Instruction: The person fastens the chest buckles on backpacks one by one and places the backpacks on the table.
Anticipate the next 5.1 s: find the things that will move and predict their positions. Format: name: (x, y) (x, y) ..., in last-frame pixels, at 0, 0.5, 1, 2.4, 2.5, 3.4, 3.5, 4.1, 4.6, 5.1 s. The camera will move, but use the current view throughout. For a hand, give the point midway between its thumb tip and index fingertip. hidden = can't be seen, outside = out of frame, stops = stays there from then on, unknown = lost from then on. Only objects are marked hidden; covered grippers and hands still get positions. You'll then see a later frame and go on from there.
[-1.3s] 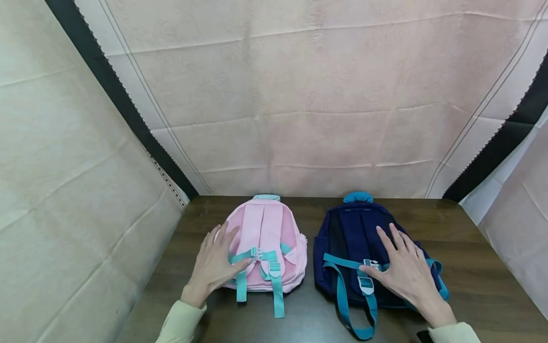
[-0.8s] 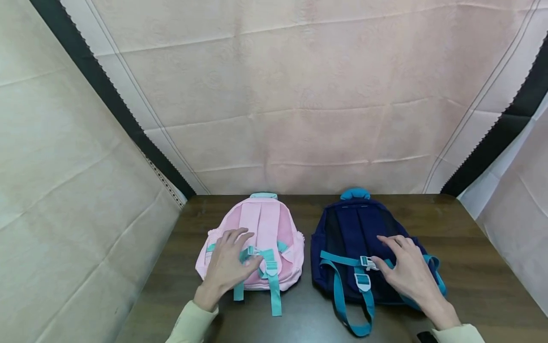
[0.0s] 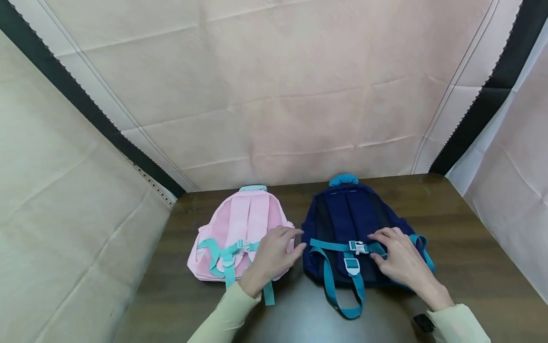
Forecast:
left hand: (303, 240) (340, 245) (351, 246) (348, 243) (349, 243) (352, 243) (353, 243) (343, 243) (302, 243) (253, 237)
right hand: (368, 246) (362, 249) (361, 250) (365, 242) (364, 242) (363, 242) (363, 242) (353, 238) (313, 242) (276, 248)

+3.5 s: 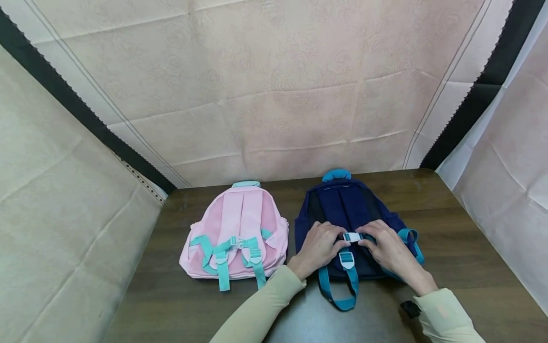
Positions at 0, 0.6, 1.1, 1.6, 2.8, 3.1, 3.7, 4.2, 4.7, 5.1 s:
left hand: (346, 239) (337, 239) (296, 240) (246, 234) (230, 240) stops
right hand: (356, 237) (346, 233) (307, 238) (270, 244) (238, 248) (237, 247) (241, 240) stops

